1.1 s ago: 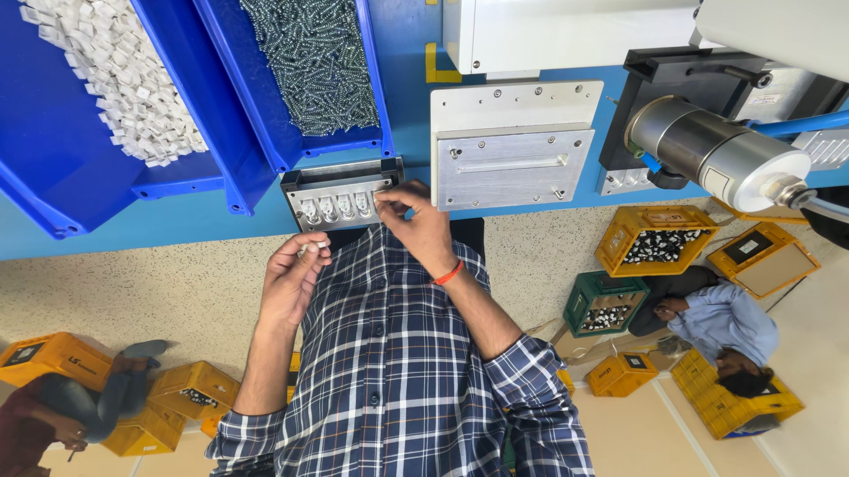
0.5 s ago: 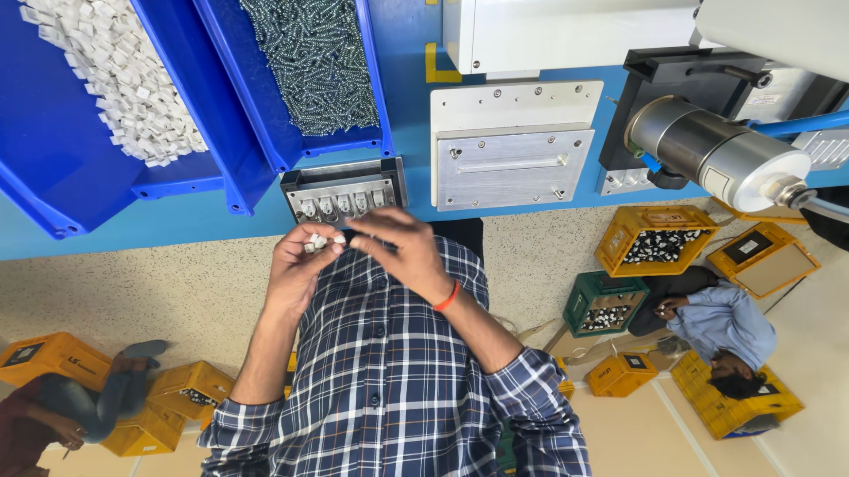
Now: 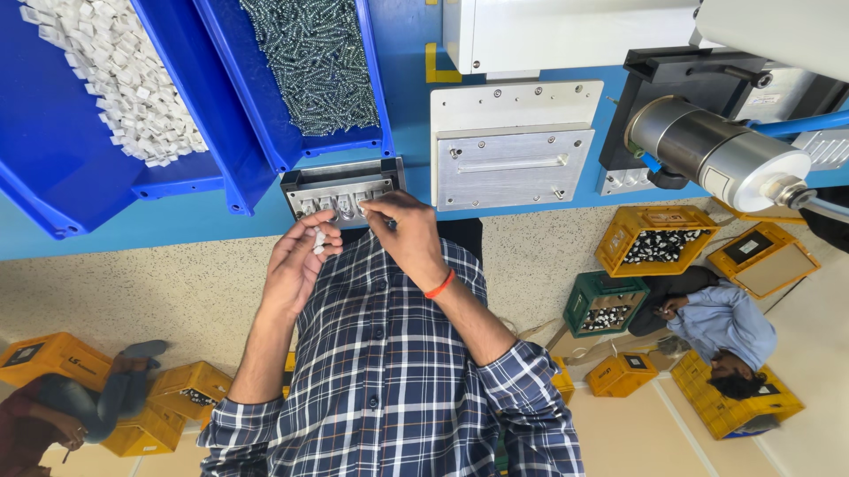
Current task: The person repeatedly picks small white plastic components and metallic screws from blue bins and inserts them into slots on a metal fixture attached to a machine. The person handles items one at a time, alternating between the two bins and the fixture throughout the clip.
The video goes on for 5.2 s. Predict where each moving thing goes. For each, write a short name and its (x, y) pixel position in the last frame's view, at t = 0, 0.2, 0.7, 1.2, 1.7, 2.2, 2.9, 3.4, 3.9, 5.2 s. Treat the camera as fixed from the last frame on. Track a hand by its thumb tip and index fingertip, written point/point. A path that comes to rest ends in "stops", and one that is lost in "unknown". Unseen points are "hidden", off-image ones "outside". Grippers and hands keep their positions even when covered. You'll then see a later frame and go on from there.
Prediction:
bunch of small white plastic components: (318, 241) (310, 244) (309, 247) (305, 246) (301, 245) (293, 244) (298, 241) (287, 248) (281, 246) (305, 212)
left hand: (312, 229)/(331, 214) (302, 231)/(317, 228) (298, 234)/(312, 233) (316, 251)/(324, 240) (291, 241)/(301, 231) (295, 245)/(298, 231) (303, 244)/(312, 226) (283, 242)/(296, 237) (272, 239)/(286, 228) (268, 230)/(261, 217)
right hand: (369, 212)/(365, 203) (362, 205)/(361, 198) (362, 202)/(360, 201) (327, 260)/(316, 244) (344, 212)/(339, 202) (343, 206)/(338, 204) (336, 221)/(327, 210) (325, 212)/(321, 205) (305, 243)/(303, 226) (308, 210)/(304, 209)

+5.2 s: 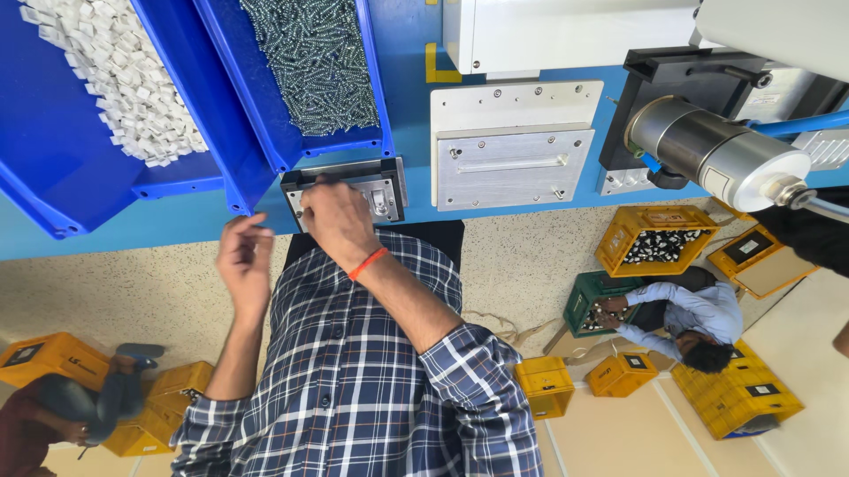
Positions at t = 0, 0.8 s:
left hand: (270, 230)/(262, 217) (344, 226)/(329, 204)
right hand: (309, 210)/(305, 209) (367, 208)/(363, 192)

